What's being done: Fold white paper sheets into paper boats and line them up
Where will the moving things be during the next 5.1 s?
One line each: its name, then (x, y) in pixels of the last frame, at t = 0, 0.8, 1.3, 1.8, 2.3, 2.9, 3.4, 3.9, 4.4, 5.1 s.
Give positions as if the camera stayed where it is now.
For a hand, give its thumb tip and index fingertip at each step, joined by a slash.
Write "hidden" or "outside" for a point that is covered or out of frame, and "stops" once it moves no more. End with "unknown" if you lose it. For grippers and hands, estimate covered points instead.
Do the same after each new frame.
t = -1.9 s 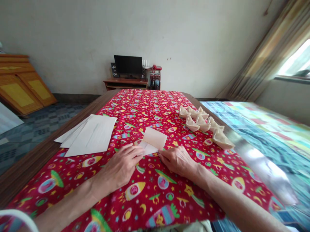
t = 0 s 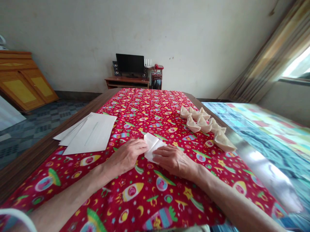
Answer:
left hand: (140, 151)/(151, 151) (140, 154)/(152, 152) (141, 156)/(152, 154) (143, 157)/(155, 153) (142, 158)/(156, 154) (141, 159)/(154, 154) (134, 163)/(152, 158) (138, 164)/(154, 157) (138, 164)/(152, 159) (152, 151)/(156, 133)
right hand: (157, 164)/(154, 163) (157, 148)/(159, 150) (156, 148)/(159, 150) (157, 149)/(160, 150) (157, 148)/(160, 150) (154, 165)/(149, 158) (168, 167)/(159, 160) (164, 160)/(157, 156) (156, 165)/(152, 151) (166, 152)/(169, 146)

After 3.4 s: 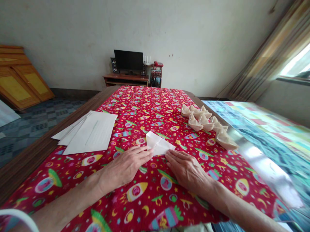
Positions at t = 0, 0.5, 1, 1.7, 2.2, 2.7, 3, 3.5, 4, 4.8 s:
left hand: (137, 162)/(155, 157) (141, 163)/(157, 156) (142, 164)/(155, 158) (154, 150)/(158, 132) (154, 147)/(155, 131) stops
right hand: (172, 166)/(162, 159) (168, 159)/(161, 155) (159, 164)/(155, 150) (168, 151)/(172, 144) (168, 138)/(165, 135) (169, 138)/(167, 137) (169, 139)/(169, 138) (168, 139)/(170, 138) (168, 138)/(168, 138) (170, 136)/(169, 139)

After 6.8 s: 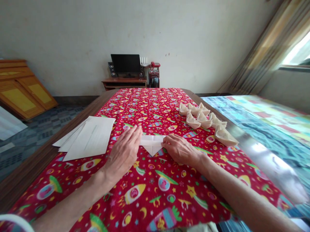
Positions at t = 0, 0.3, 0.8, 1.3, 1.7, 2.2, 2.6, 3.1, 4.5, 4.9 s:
left hand: (136, 143)/(144, 132) (156, 157)/(160, 145) (150, 157)/(154, 145) (138, 149)/(142, 143) (149, 141)/(148, 131) (149, 141)/(151, 132) (146, 139)/(149, 140) (145, 149)/(146, 150) (156, 159)/(162, 146) (153, 160)/(157, 147)
right hand: (166, 148)/(165, 149) (162, 149)/(164, 149) (162, 159)/(160, 145) (165, 150)/(164, 148) (165, 147)/(166, 150) (165, 140)/(162, 132) (165, 139)/(165, 142) (166, 148)/(168, 151) (167, 142)/(165, 139) (163, 154)/(158, 153)

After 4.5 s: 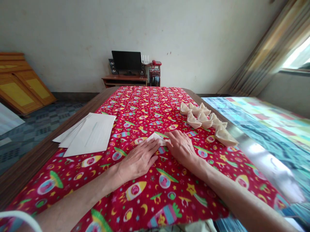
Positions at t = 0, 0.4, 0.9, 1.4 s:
left hand: (157, 157)/(163, 144) (153, 158)/(158, 145) (140, 149)/(143, 147) (147, 145)/(152, 140)
right hand: (168, 141)/(166, 138) (164, 152)/(159, 151) (166, 151)/(163, 154) (158, 145)/(157, 145)

